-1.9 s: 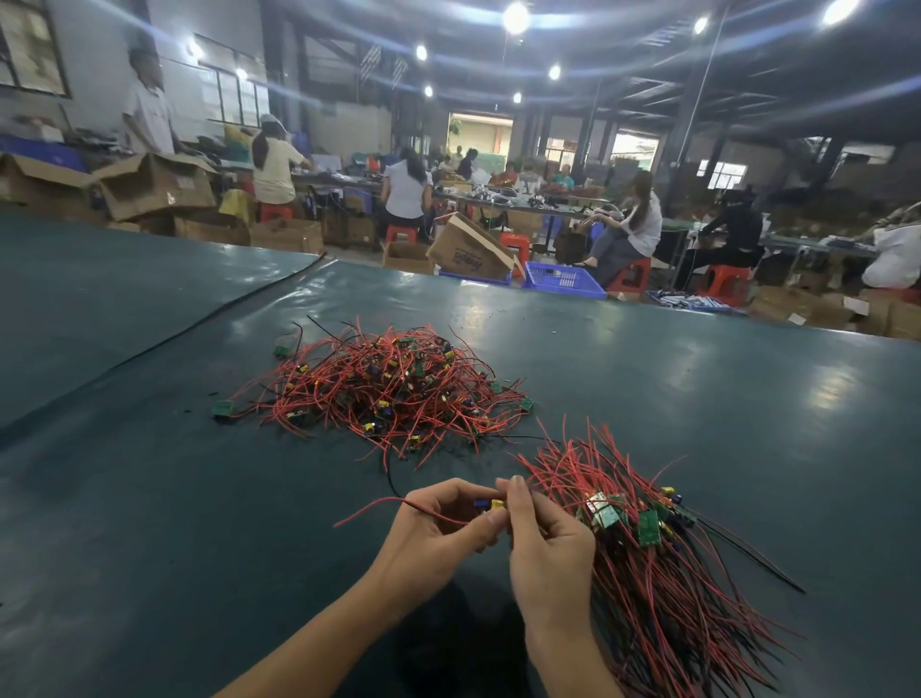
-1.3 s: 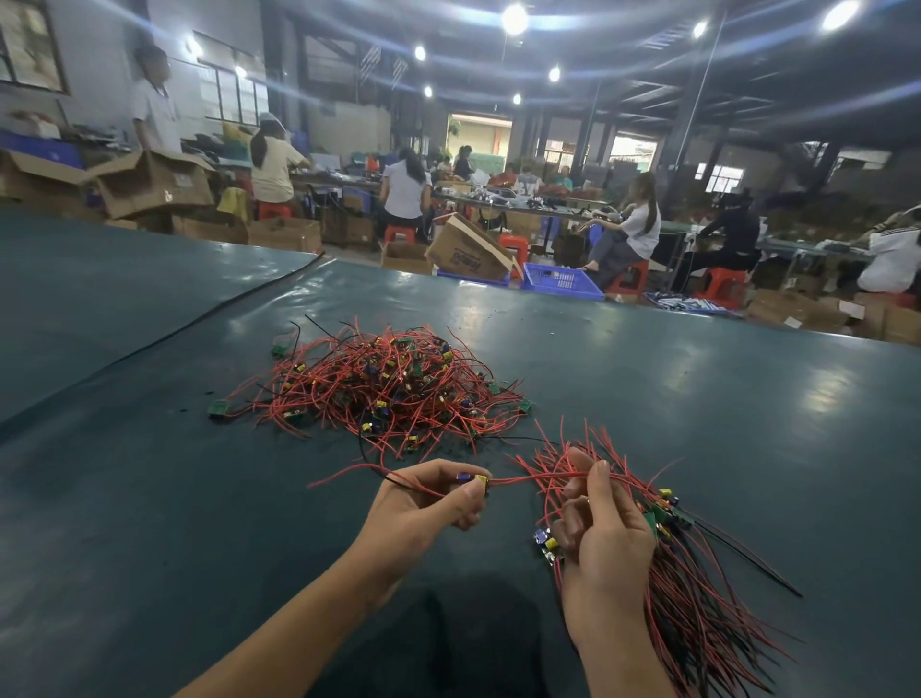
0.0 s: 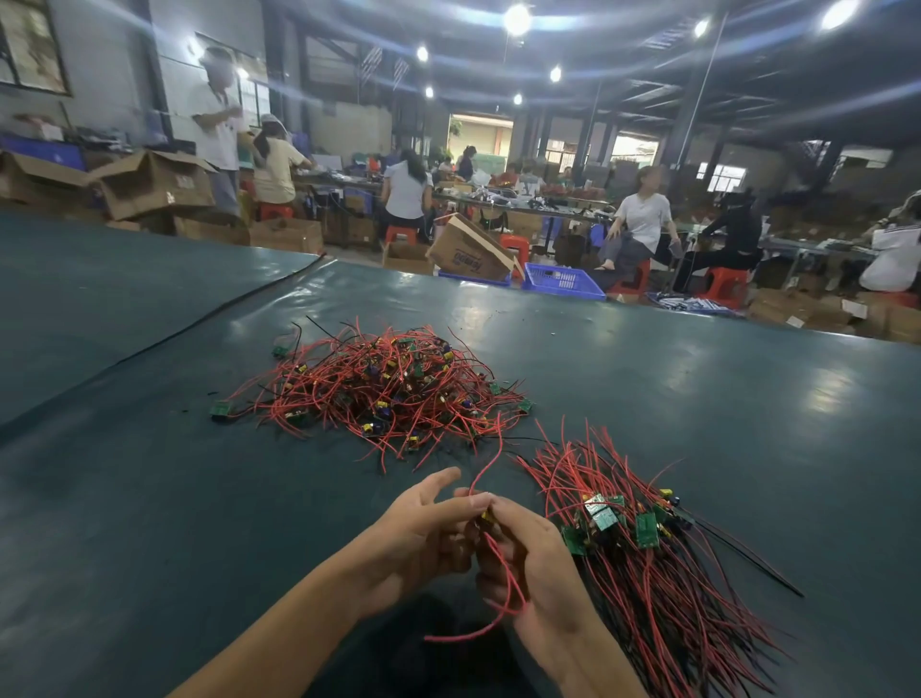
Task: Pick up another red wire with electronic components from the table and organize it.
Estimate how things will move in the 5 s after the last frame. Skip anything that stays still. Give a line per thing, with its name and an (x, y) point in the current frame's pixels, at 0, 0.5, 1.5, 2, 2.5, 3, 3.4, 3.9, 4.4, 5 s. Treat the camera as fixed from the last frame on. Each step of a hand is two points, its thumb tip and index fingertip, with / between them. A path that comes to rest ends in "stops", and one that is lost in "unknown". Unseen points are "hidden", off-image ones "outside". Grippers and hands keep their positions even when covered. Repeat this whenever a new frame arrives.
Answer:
red wire with small circuit board: (486, 518) (502, 503) (491, 508) (474, 493) (473, 498) (459, 477) (451, 475) (449, 470) (484, 498) (468, 483)
left hand: (497, 508)/(473, 469) (501, 525)/(500, 502) (488, 487)/(490, 518) (476, 476)/(480, 501) (480, 469)/(473, 524) (466, 451)/(452, 509) (457, 451)/(446, 508) (453, 454)/(461, 503) (484, 477)/(477, 533) (465, 461)/(455, 510)
right hand: (480, 503)/(446, 504) (500, 483)/(493, 500) (496, 490)/(483, 521) (483, 487)/(474, 494) (497, 485)/(485, 493) (581, 468)/(579, 469) (582, 471)/(575, 461) (555, 457)/(534, 455) (502, 475)/(464, 482) (596, 460)/(572, 454)

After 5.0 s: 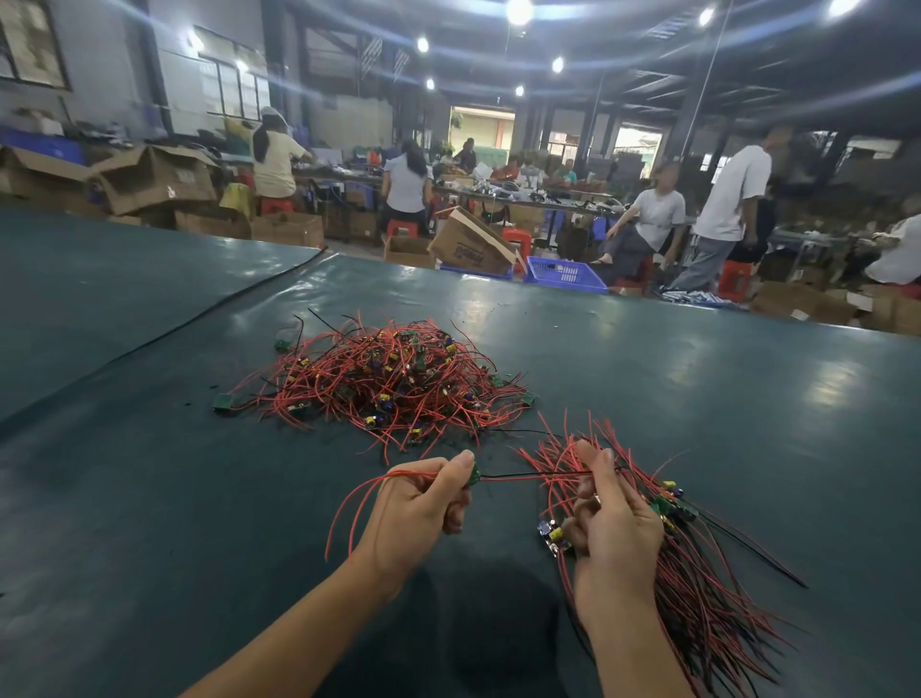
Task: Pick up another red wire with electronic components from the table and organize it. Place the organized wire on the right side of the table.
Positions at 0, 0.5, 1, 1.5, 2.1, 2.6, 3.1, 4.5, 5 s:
red wire with small circuit board: (471, 475) (469, 488) (584, 488) (623, 508) (638, 512) stops
red wire with small circuit board: hidden hidden hidden hidden (390, 440) (443, 440) (511, 487) (494, 486) (490, 480)
left hand: (468, 453)/(458, 502) (471, 454)/(473, 523) (468, 459)/(479, 538) (444, 449)/(449, 473) (402, 439)/(386, 413) (451, 450)/(439, 430) (504, 486)/(485, 498) (494, 458)/(487, 536) (496, 456)/(486, 530)
right hand: (600, 451)/(576, 446) (490, 471)/(461, 518) (615, 463)/(564, 514) (641, 474)/(601, 487) (571, 467)/(544, 480) (559, 462)/(530, 479) (521, 462)/(492, 485) (535, 463)/(511, 476) (529, 464)/(506, 473)

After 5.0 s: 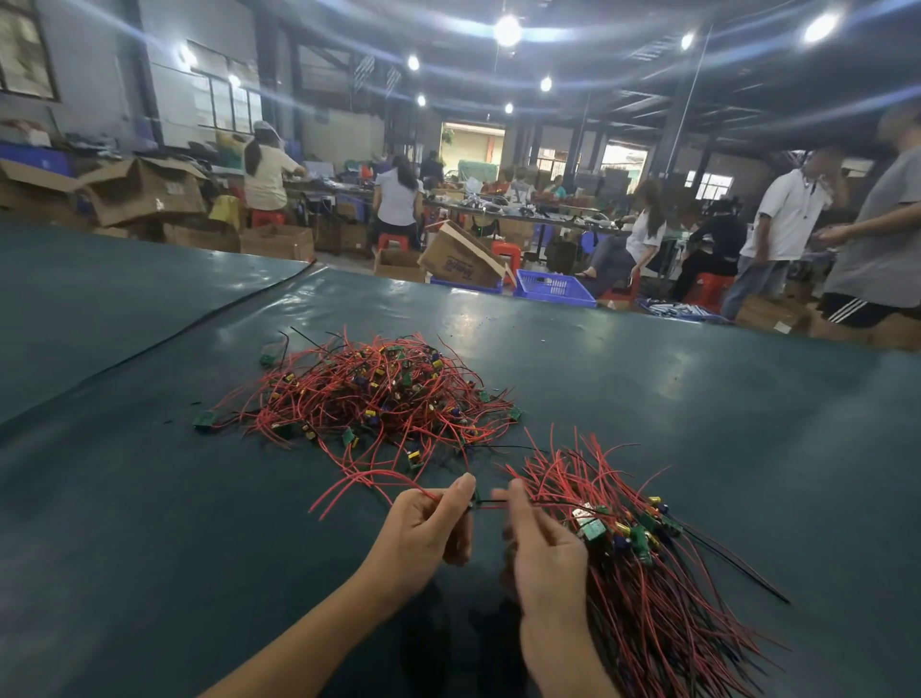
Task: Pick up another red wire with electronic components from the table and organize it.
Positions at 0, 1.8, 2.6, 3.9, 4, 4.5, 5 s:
red wire with small circuit board: (472, 499) (472, 525) (476, 501) (465, 491) (443, 466) (481, 505) (480, 511)
right hand: (512, 483)/(488, 492) (481, 496)/(464, 525) (517, 480)/(503, 497) (618, 475)/(591, 469) (617, 474)/(589, 467) (493, 485)/(456, 559) (483, 496)/(474, 515)

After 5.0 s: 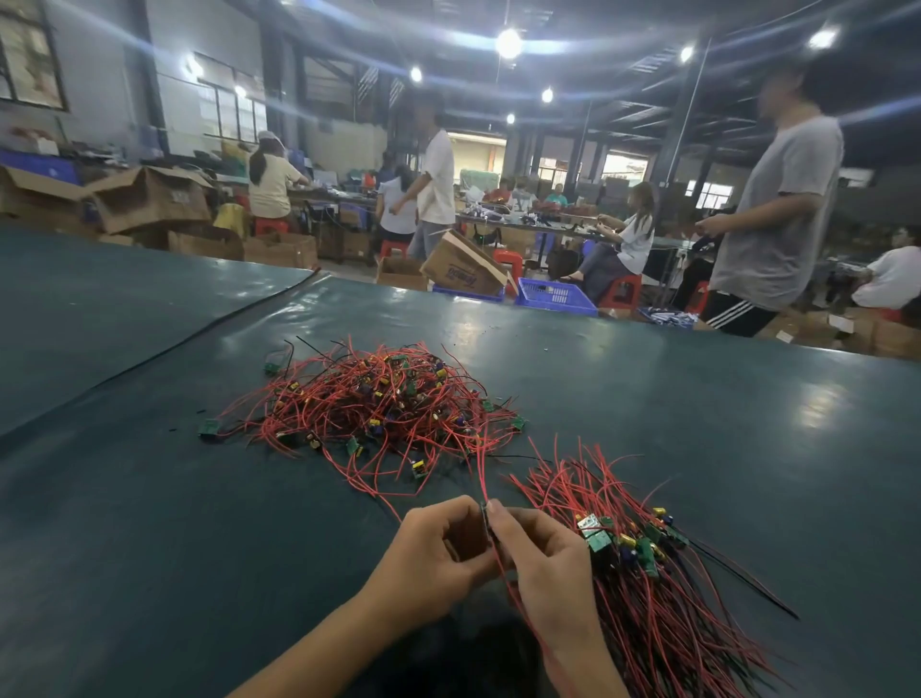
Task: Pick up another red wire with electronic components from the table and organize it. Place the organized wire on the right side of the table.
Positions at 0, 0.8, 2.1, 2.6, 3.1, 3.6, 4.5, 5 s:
red wire with small circuit board: (486, 522) hidden hidden hidden hidden (524, 554) stops
red wire with small circuit board: hidden hidden (469, 485) (477, 513) (481, 526) (483, 523) (490, 530) (451, 484)
left hand: (514, 548)/(489, 546) (406, 495)/(394, 490) (465, 474)/(479, 475) (477, 482)/(477, 522) (508, 529)/(503, 534) (505, 524)/(491, 534) (505, 530)/(497, 538) (459, 471)/(452, 495)
right hand: (488, 507)/(479, 526) (459, 541)/(475, 510) (550, 490)/(521, 491) (504, 494)/(492, 506) (497, 500)/(475, 512) (526, 489)/(502, 500) (530, 494)/(504, 502) (582, 488)/(554, 487)

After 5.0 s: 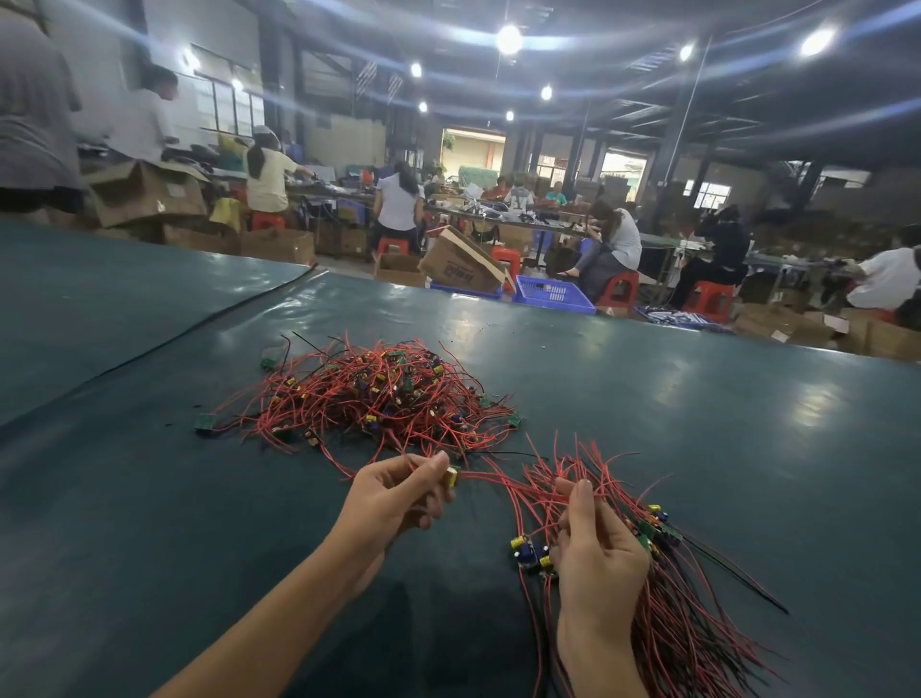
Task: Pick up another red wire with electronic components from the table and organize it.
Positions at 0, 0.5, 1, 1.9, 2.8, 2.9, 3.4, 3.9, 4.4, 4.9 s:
red wire with small circuit board: (449, 478) (423, 441) (455, 479) (481, 506) (476, 503) (478, 509) (478, 509) (474, 489) (514, 506) (598, 493)
left hand: (457, 465)/(450, 489) (419, 439)/(435, 436) (459, 465)/(477, 448) (487, 482)/(508, 526) (490, 495)/(496, 534) (494, 505)/(497, 538) (496, 505)/(490, 539) (469, 473)/(465, 505) (486, 486)/(497, 503) (440, 491)/(447, 484)
right hand: (580, 483)/(552, 481) (542, 487)/(523, 533) (503, 494)/(466, 507) (499, 494)/(482, 490) (540, 479)/(510, 495) (498, 493)/(472, 502) (581, 483)/(558, 480) (575, 478)/(545, 490) (496, 496)/(485, 490) (559, 504)/(574, 480)

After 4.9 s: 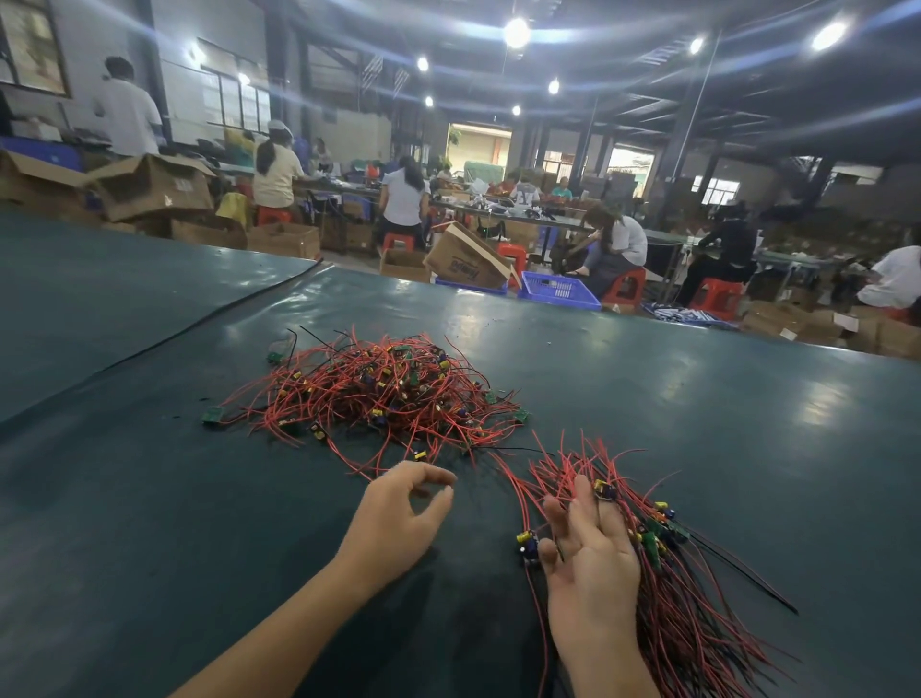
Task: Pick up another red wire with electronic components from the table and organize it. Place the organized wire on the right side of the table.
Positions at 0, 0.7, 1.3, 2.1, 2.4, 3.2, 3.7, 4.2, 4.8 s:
red wire with small circuit board: (420, 456) (420, 456) (423, 461) (488, 521) (480, 539) (463, 506) (468, 499) (492, 510) (465, 504)
left hand: (446, 487)/(454, 480) (429, 465)/(420, 438) (431, 463)/(416, 445) (485, 540)/(493, 491) (485, 508)/(478, 498) (444, 492)/(457, 498) (437, 490)/(453, 497) (472, 504)/(472, 518) (462, 493)/(465, 514)
right hand: (565, 501)/(581, 477) (572, 486)/(565, 478) (540, 488)/(530, 480) (503, 487)/(482, 498) (485, 503)/(471, 511) (504, 501)/(489, 520) (483, 502)/(468, 514) (494, 496)/(478, 515) (479, 503)/(469, 516)

